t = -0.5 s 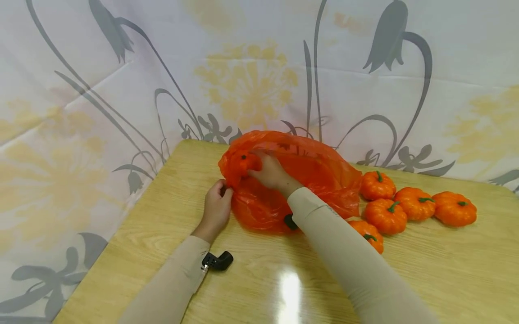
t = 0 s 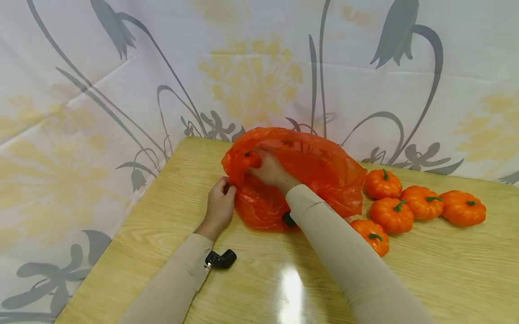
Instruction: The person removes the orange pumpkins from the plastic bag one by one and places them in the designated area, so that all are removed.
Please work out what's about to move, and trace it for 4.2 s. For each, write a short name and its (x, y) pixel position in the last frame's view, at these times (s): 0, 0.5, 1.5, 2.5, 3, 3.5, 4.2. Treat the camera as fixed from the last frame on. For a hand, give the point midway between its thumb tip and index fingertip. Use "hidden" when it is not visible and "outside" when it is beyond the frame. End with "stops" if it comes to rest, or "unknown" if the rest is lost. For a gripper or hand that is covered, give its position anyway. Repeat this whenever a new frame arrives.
small orange pumpkin: (245, 161) (245, 162) (256, 164) (278, 187) (306, 207) (370, 222) (436, 231)
right hand: (247, 157) (251, 160) (259, 165) (279, 193) (307, 215) (371, 231) (434, 230)

